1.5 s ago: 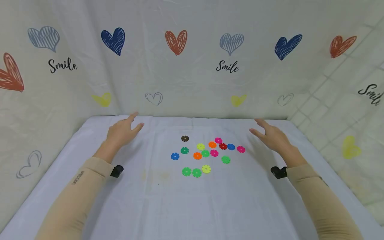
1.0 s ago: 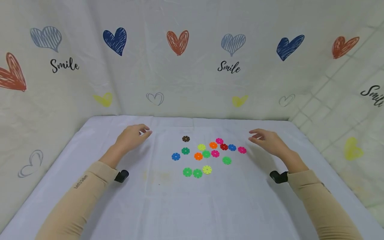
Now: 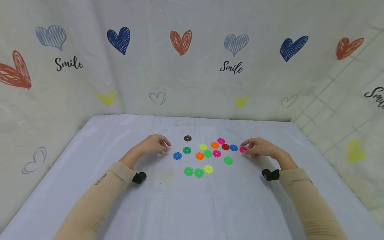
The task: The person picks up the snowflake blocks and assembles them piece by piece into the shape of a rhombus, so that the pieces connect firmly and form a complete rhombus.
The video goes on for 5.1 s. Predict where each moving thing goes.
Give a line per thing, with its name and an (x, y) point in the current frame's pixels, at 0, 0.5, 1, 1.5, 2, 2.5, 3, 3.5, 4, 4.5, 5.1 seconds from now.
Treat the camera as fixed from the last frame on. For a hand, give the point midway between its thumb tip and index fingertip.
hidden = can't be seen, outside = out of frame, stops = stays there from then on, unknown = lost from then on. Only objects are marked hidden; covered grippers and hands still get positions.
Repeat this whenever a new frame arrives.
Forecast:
blue snowflake block: (178, 155) (178, 155) (178, 155) (177, 155) (178, 155) (177, 153) (172, 146) (172, 145) (177, 145) (182, 146) (189, 152)
pink snowflake block: (243, 149) (243, 150) (243, 150) (244, 150) (244, 150) (244, 150) (243, 149) (237, 146) (226, 145) (214, 147) (201, 152)
left hand: (174, 148) (178, 152) (181, 154) (182, 156) (182, 156) (181, 154) (176, 146) (177, 145) (181, 144) (187, 145) (194, 151)
right hand: (248, 150) (247, 151) (249, 151) (250, 151) (249, 150) (250, 149) (249, 147) (245, 145) (234, 145) (221, 147) (210, 153)

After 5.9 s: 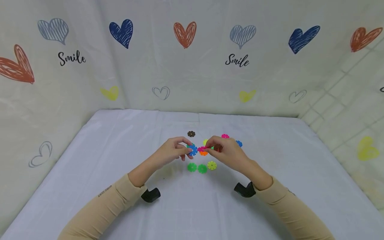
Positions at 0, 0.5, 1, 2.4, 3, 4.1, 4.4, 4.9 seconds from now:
blue snowflake block: (193, 150) (193, 149) (193, 150) (193, 147) (190, 147) (186, 145) stops
pink snowflake block: (202, 149) (201, 149) (202, 150) (199, 147) (197, 147) (192, 143) stops
left hand: (198, 149) (197, 149) (199, 148) (198, 147) (194, 146) (190, 144) stops
right hand: (211, 151) (211, 151) (211, 152) (208, 150) (208, 150) (216, 163) stops

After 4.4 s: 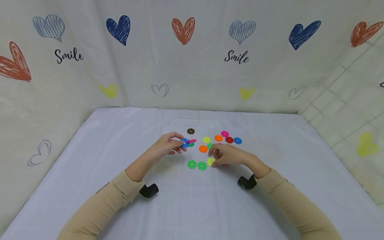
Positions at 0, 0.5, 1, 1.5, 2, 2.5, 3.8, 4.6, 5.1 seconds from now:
blue snowflake block: (185, 143) (186, 144) (187, 145) (187, 145) (187, 146) (189, 147) stops
pink snowflake block: (192, 141) (193, 142) (194, 143) (194, 143) (194, 145) (196, 146) stops
yellow snowflake block: (211, 161) (213, 161) (214, 158) (214, 150) (210, 144) (207, 142) (203, 143) stops
left hand: (189, 142) (190, 143) (191, 144) (191, 144) (191, 145) (193, 146) (196, 145) stops
right hand: (216, 162) (218, 162) (219, 159) (219, 150) (216, 143) (212, 142) stops

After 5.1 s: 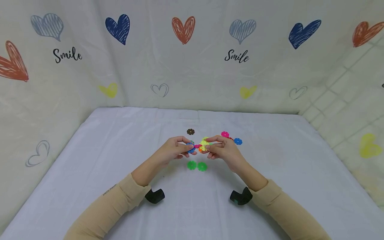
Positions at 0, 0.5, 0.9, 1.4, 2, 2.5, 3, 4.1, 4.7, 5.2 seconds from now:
blue snowflake block: (191, 148) (186, 152) (184, 153) (182, 154) (181, 152) (180, 151) (180, 152) (181, 154) (183, 149) (182, 150)
pink snowflake block: (197, 146) (193, 147) (191, 148) (189, 148) (189, 147) (188, 146) (187, 147) stops
yellow snowflake block: (204, 145) (198, 145) (196, 145) (195, 145) (194, 144) (192, 143) (192, 143) (195, 149) stops
green snowflake block: (231, 155) (231, 155) (231, 155) (231, 155) (231, 155) (232, 154) (233, 154) (207, 146) (203, 145) (203, 146)
right hand: (211, 144) (205, 143) (202, 143) (207, 142) (230, 143) (237, 154) (239, 154) (214, 148) stops

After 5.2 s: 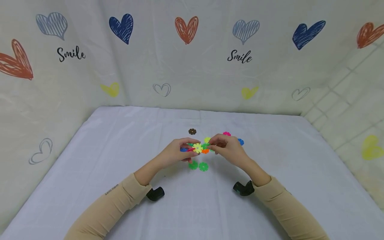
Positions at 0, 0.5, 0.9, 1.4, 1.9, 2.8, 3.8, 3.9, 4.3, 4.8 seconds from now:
blue snowflake block: (184, 149) (183, 149) (183, 148) (185, 148) (186, 147) (181, 147) (179, 156) stops
pink snowflake block: (191, 149) (189, 150) (189, 148) (190, 148) (191, 148) (187, 148) (183, 146) stops
yellow snowflake block: (198, 148) (196, 149) (197, 148) (198, 148) (199, 148) (194, 147) (189, 144) stops
green snowflake block: (205, 146) (204, 147) (204, 147) (205, 147) (206, 147) (202, 145) (196, 142) stops
right hand: (214, 147) (212, 149) (213, 148) (214, 150) (215, 150) (227, 145) (245, 142) stops

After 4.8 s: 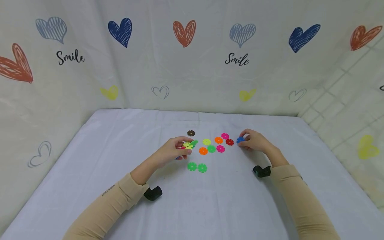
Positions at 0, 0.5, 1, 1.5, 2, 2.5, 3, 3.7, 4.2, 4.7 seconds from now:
pink snowflake block: (182, 147) (183, 147) (183, 146) (185, 146) (186, 149) (186, 152) (187, 154) (185, 157) stops
yellow snowflake block: (188, 145) (189, 145) (189, 144) (191, 144) (192, 145) (193, 147) (192, 150) (191, 154) stops
blue snowflake block: (241, 139) (237, 136) (226, 131) (215, 136) (208, 140) (206, 141) (204, 141) (202, 143) stops
right hand: (244, 142) (241, 137) (231, 131) (220, 135) (213, 140) (210, 141) stops

